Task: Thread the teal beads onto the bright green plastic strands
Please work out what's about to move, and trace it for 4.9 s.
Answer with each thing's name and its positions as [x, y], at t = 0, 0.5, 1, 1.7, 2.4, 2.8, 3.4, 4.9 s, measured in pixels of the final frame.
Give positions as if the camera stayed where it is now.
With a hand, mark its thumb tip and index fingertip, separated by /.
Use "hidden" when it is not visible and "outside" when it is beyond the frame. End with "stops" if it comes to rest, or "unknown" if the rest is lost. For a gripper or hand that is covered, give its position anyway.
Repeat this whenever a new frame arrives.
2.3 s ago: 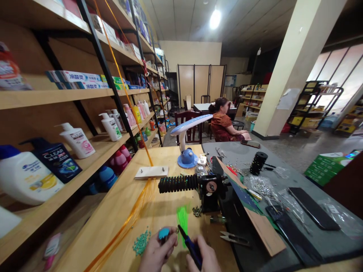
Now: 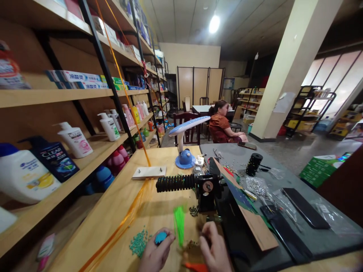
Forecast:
teal thread spool: [161, 238] [162, 240] [161, 240] [161, 237] [170, 232] [171, 233] [170, 233] hidden
metal thread snips: [201, 235] [179, 240] hidden hidden [229, 237] stops
green lighter: [213, 219] [213, 219] [213, 219] [213, 219] [194, 227] [187, 230] [186, 230] [192, 223]
left hand: [176, 232]/[170, 240] [176, 235]/[172, 242] [176, 235]/[171, 243] [176, 234]/[171, 235] [178, 227]/[178, 230] stops
right hand: [202, 236]/[202, 237] [178, 243]/[178, 247] [182, 234]/[181, 247] [223, 228]/[220, 228] [194, 214]/[187, 239] [187, 214]/[184, 242] [187, 215]/[183, 243] [193, 213]/[192, 232]

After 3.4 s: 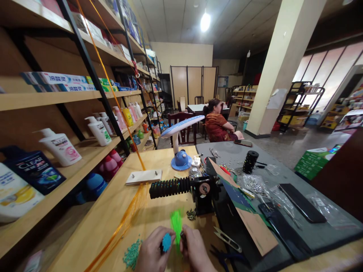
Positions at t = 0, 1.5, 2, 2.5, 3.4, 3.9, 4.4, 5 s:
teal thread spool: [166, 243] hidden hidden [157, 236] [154, 240] [155, 239] [152, 239] [151, 243]
green lighter: [183, 237] [189, 230] [203, 224] [214, 220] stops
right hand: [184, 220]/[180, 251] [189, 218]/[189, 238] [209, 221]/[211, 219] [180, 235]/[173, 229] [178, 236]/[174, 236] [175, 236]/[170, 232] [173, 235]/[169, 235] [167, 235]/[165, 236]

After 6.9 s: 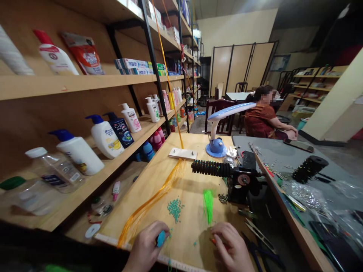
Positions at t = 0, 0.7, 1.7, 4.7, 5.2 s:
teal thread spool: [161, 239] [151, 254] hidden [202, 212] [199, 211]
left hand: [165, 232]/[167, 238] [154, 247]/[159, 247] unknown
right hand: [217, 236]/[214, 238] [209, 244]/[204, 246] [141, 264]/[144, 249] unknown

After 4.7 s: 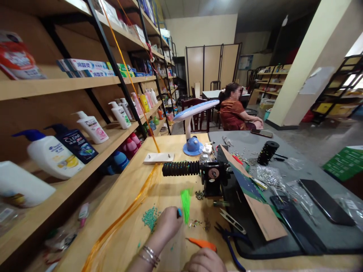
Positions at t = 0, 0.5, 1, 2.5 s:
teal thread spool: [179, 213] [173, 213] [174, 227] [168, 218]
left hand: [178, 218]/[179, 221] [184, 215]/[177, 224] [187, 227]/[181, 236] [177, 216]/[175, 225]

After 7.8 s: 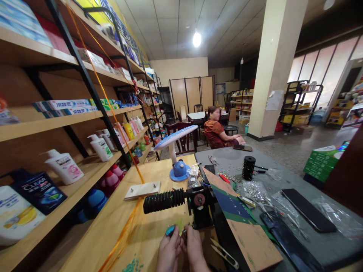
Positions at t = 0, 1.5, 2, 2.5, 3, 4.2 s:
teal thread spool: [170, 231] [169, 232] [169, 232] [168, 233] [166, 244] [166, 256]
green lighter: [184, 236] hidden [183, 237] hidden hidden [193, 256]
left hand: [182, 225]/[177, 235] [177, 228]/[175, 239] [178, 226]/[175, 238] [177, 227]/[174, 239] [174, 239]/[173, 245] [176, 250]/[176, 251]

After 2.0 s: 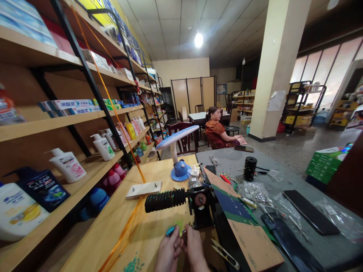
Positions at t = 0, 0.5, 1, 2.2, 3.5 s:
teal thread spool: [170, 231] [169, 232] [167, 243] [167, 255] outside
green lighter: [184, 236] hidden hidden [194, 255] hidden
left hand: [179, 226]/[175, 238] [178, 226]/[175, 238] [175, 239]/[174, 244] [177, 250]/[177, 251] outside

